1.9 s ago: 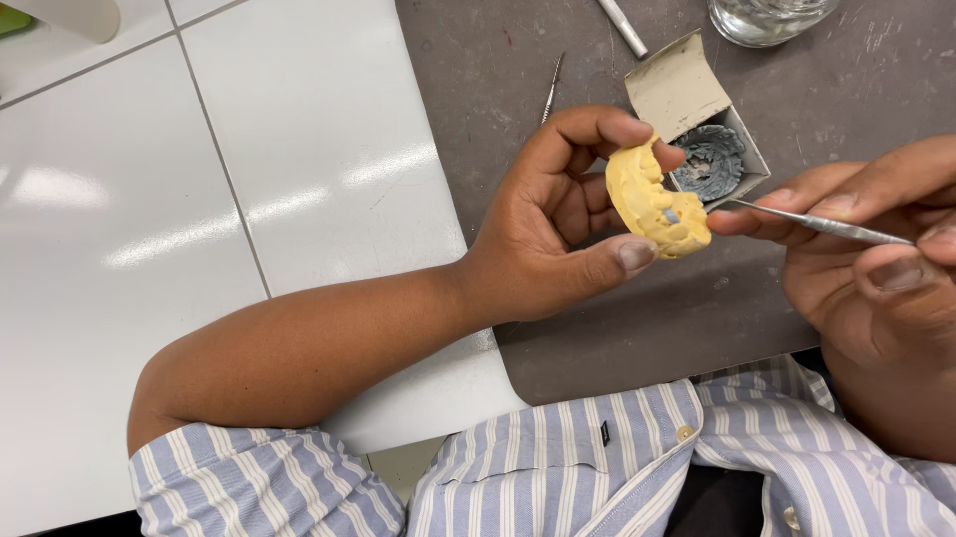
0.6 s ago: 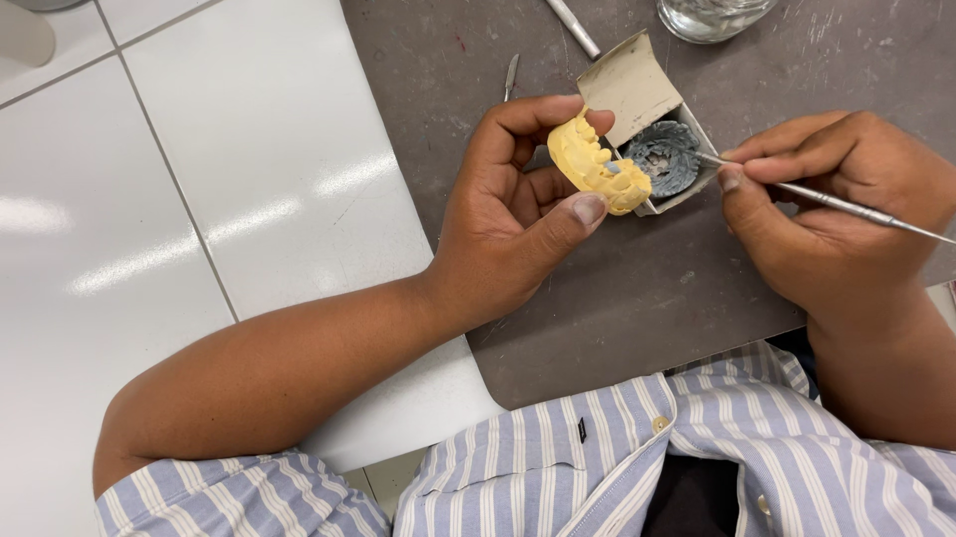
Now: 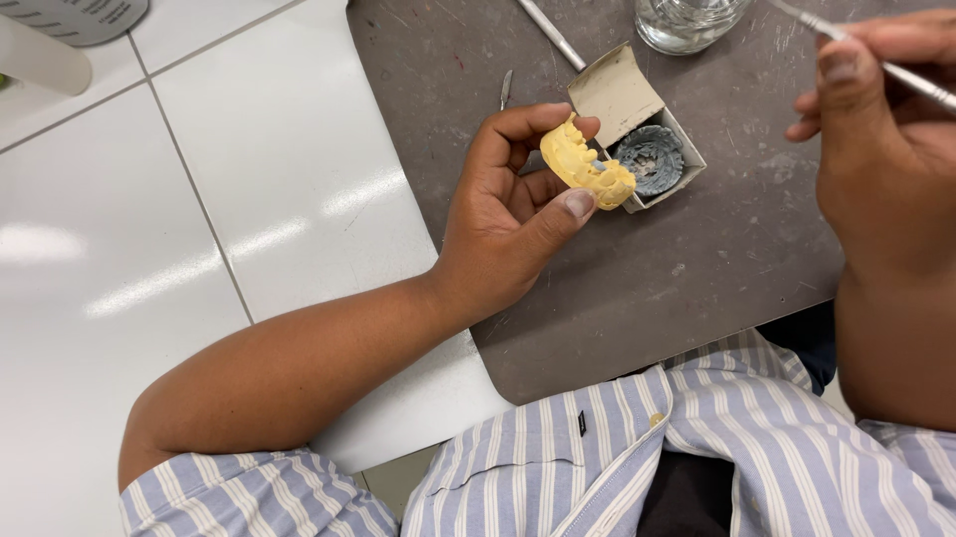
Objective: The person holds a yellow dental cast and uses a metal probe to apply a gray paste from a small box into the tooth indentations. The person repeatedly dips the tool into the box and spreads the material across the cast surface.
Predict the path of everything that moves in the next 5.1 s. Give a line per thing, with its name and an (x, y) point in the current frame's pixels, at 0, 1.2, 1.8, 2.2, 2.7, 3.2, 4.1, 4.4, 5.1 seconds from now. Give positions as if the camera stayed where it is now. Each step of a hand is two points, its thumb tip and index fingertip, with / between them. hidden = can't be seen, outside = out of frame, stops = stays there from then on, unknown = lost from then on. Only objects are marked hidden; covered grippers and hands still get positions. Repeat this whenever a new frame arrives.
yellow dental cast: (587, 167) (594, 160) (605, 163) (630, 212) (629, 228) (629, 231) (627, 235) (631, 232) (599, 181)
metal probe with bent tip: (890, 70) outside (858, 166) (829, 221) (787, 240) (784, 244) (788, 246) (813, 239) hidden
left hand: (581, 197)/(561, 128) (586, 185)/(571, 109) (587, 187)/(593, 108) (584, 180)/(646, 141) (582, 185)/(653, 164) (583, 192)/(655, 167) (582, 195)/(654, 172) (582, 203)/(647, 165) (606, 224)/(555, 150)
right hand: (824, 84)/(822, 87) outside (819, 161)/(841, 146) (792, 228)/(829, 212) (740, 240)/(775, 228) (735, 242)/(769, 231) (740, 244)/(775, 228) (772, 236)/(800, 221) (896, 70)/(883, 60)

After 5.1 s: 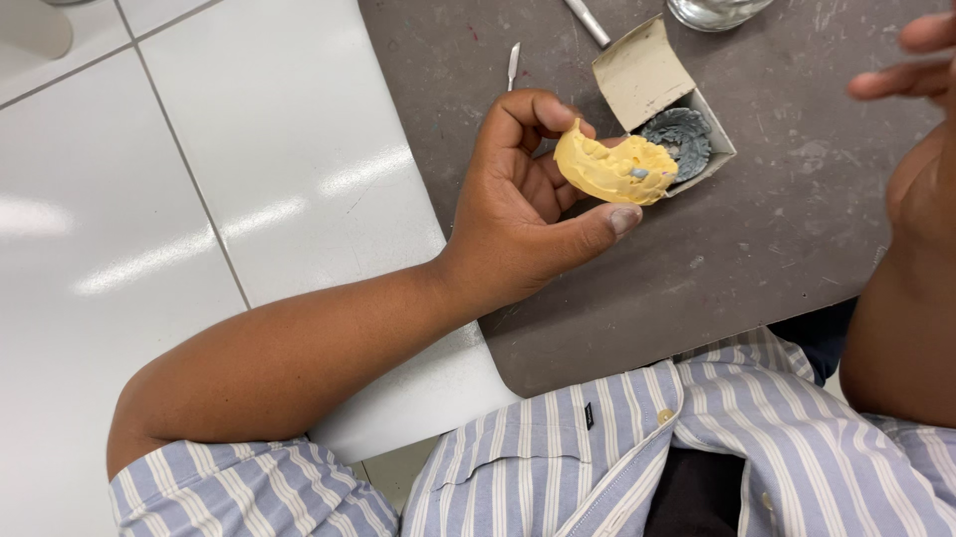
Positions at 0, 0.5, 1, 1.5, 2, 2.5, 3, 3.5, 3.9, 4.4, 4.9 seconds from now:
yellow dental cast: (615, 167) (608, 161) (604, 156) (599, 154) (596, 155) (598, 155) (613, 156) (618, 165) (623, 170) stops
metal probe with bent tip: hidden hidden hidden (858, 121) (841, 138) (840, 137) (839, 136) (839, 135) (842, 155) (847, 162) (843, 170)
left hand: (621, 213)/(571, 133) (617, 205)/(565, 129) (613, 199)/(561, 123) (602, 195)/(553, 117) (598, 194)/(553, 116) (602, 195)/(561, 109) (614, 203)/(575, 115) (622, 221)/(571, 131) (629, 228)/(574, 139) (629, 232)/(575, 143) (628, 237)/(575, 147)
right hand: (935, 56)/(921, 45) (883, 17)/(897, 9) (843, 38)/(873, 32) (758, 122)/(800, 111) (721, 130)/(767, 121) outside/(858, 13) (885, 18)/(849, 21) (809, 138)/(840, 101) (814, 163)/(845, 136) (822, 169)/(854, 147) (821, 176)/(855, 155)

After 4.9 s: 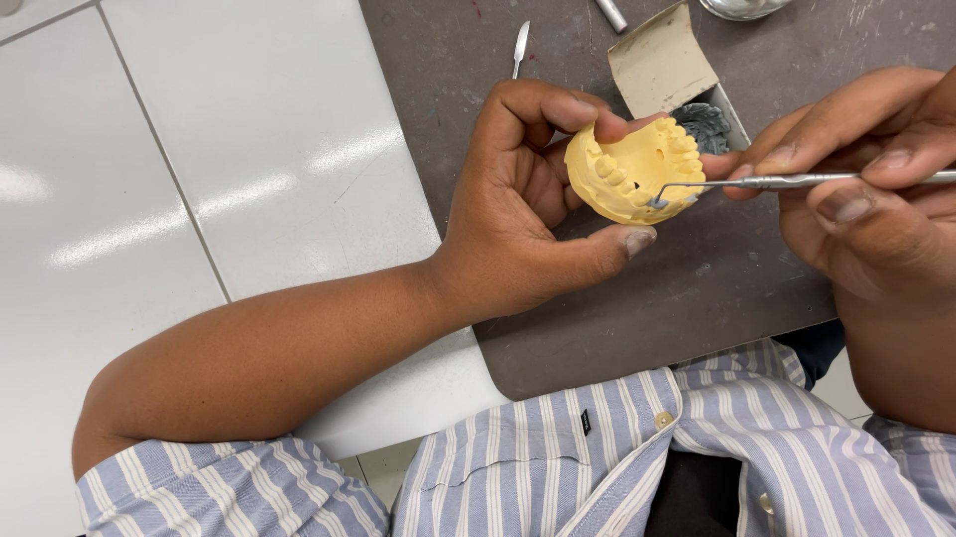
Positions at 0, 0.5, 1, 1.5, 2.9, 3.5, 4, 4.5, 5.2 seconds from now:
yellow dental cast: (633, 175) (636, 174) (638, 176) hidden (504, 137) (603, 167) (607, 196) (614, 197) (620, 205)
metal probe with bent tip: (863, 179) (866, 182) (869, 180) (871, 174) (799, 92) (883, 153) (848, 225) (866, 208) (858, 187)
right hand: (839, 183)/(879, 165) (842, 189)/(879, 172) (844, 184)/(887, 166) (844, 178)/(884, 160) (750, 93)/(798, 75) (852, 155)/(896, 118) (824, 226)/(781, 206) (852, 212)/(805, 189) (844, 204)/(792, 184)

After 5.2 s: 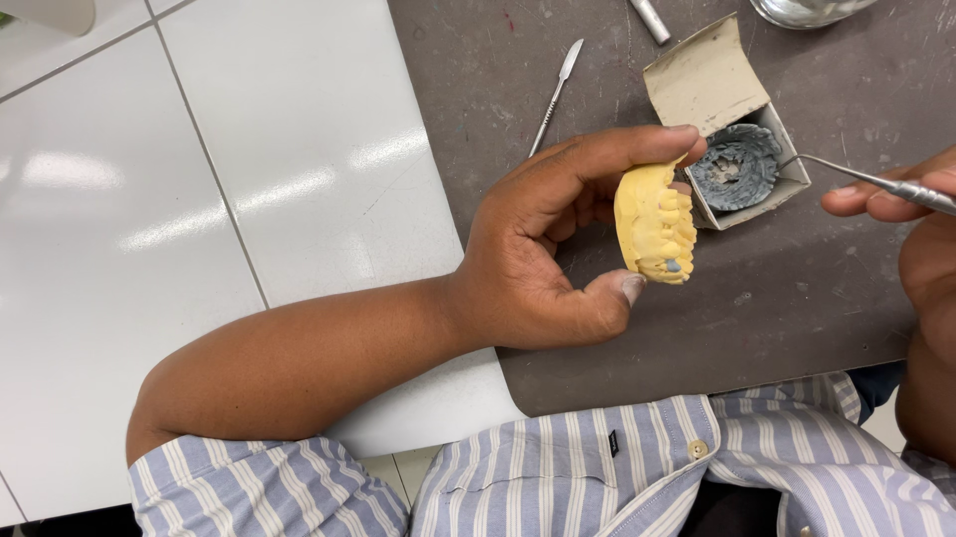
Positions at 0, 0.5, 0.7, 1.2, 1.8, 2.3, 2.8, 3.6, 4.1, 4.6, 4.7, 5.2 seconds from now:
yellow dental cast: (654, 224) (659, 227) (661, 231) (663, 240) (644, 201) (629, 181) (632, 170) (636, 146) (652, 153) (671, 179) (673, 182) (680, 188)
metal probe with bent tip: (941, 203) (940, 201) (933, 183) (938, 177) (909, 189) (931, 168) (933, 177) hidden hidden outside outside (955, 202)
left hand: (622, 280)/(648, 171) (649, 293)/(643, 165) (653, 297)/(626, 175) (652, 307)/(607, 202) (634, 262)/(593, 165) (620, 236)/(593, 135) (626, 221)/(601, 115) (620, 193)/(622, 56) (637, 210)/(635, 78) (665, 235)/(634, 130) (668, 239)/(635, 133) (673, 247)/(642, 138)
right hand: (922, 221)/(860, 197) (911, 220)/(887, 170) (880, 193)/(876, 159) (895, 183)/(892, 169) (854, 183)/(874, 171) (813, 136)/(850, 151) (796, 160)/(838, 157) outside outside (922, 194)/outside (923, 204)/outside (916, 212)/outside

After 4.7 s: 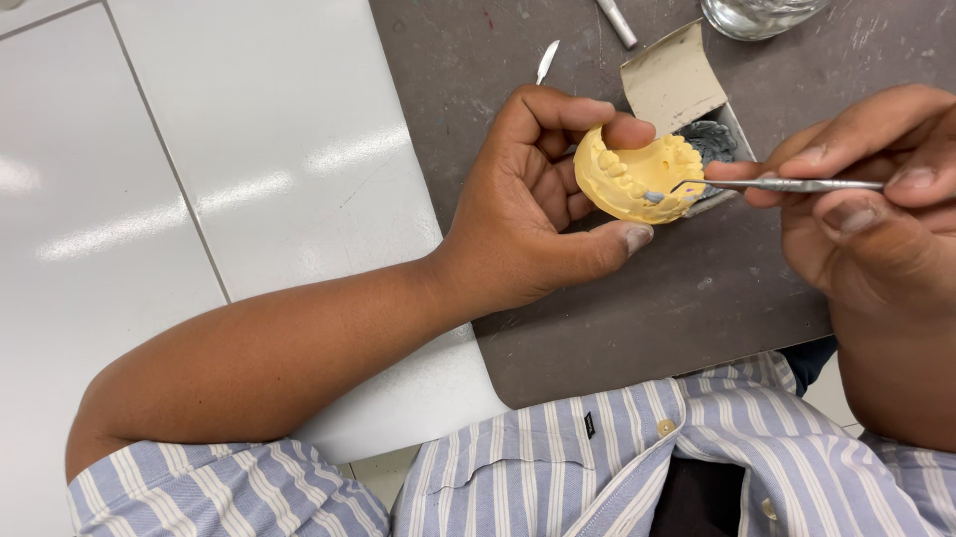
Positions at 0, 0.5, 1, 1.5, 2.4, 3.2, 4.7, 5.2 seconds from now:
yellow dental cast: (638, 179) (646, 184) (644, 186) (643, 188) hidden (644, 195) (620, 233) (625, 194)
metal probe with bent tip: (875, 186) (871, 197) (867, 198) (868, 197) (870, 200) (876, 199) hidden (852, 157)
right hand: (845, 198)/(898, 176) (838, 206)/(893, 197) (837, 212)/(889, 200) (839, 209)/(887, 195) (836, 209)/(891, 195) (847, 210)/(901, 193) unknown

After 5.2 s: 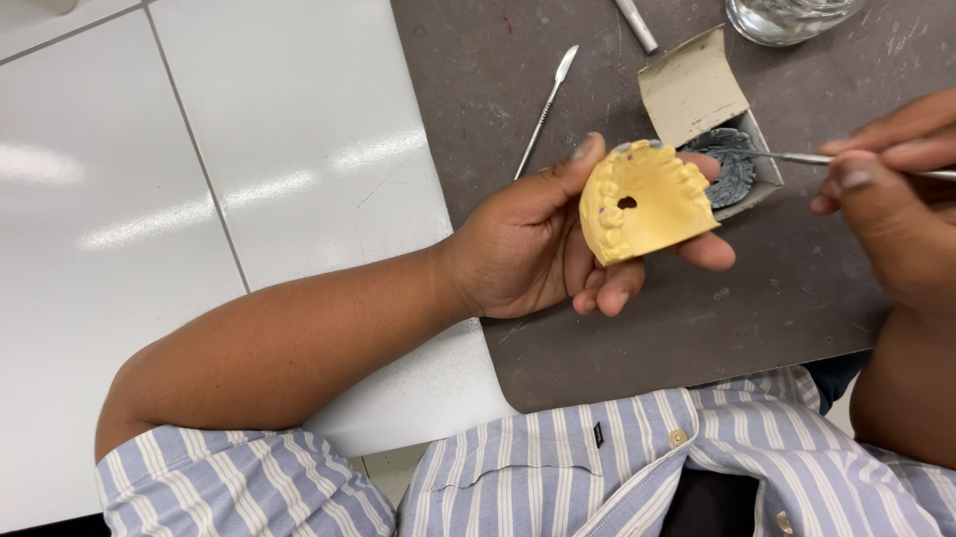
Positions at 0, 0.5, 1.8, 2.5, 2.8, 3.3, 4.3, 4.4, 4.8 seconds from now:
yellow dental cast: (644, 200) (597, 155) (614, 163) (629, 189) (643, 195) (646, 198) stops
metal probe with bent tip: (889, 167) (891, 164) hidden (877, 188) (828, 212) (822, 209) (826, 213) (826, 213) (833, 214)
left hand: (589, 131)/(693, 166) (530, 106)/(641, 112) (550, 108)/(664, 126) (576, 119)/(692, 168) (583, 129)/(695, 177) (584, 134)/(698, 182) (590, 136)/(699, 187) stops
right hand: (859, 167)/(869, 162) (799, 147)/(839, 148) (935, 40)/outside (846, 178)/(861, 154) (791, 198)/(829, 177) (772, 188)/(804, 171) (787, 198)/(817, 178) (794, 200)/(825, 177) (801, 201)/(827, 178)

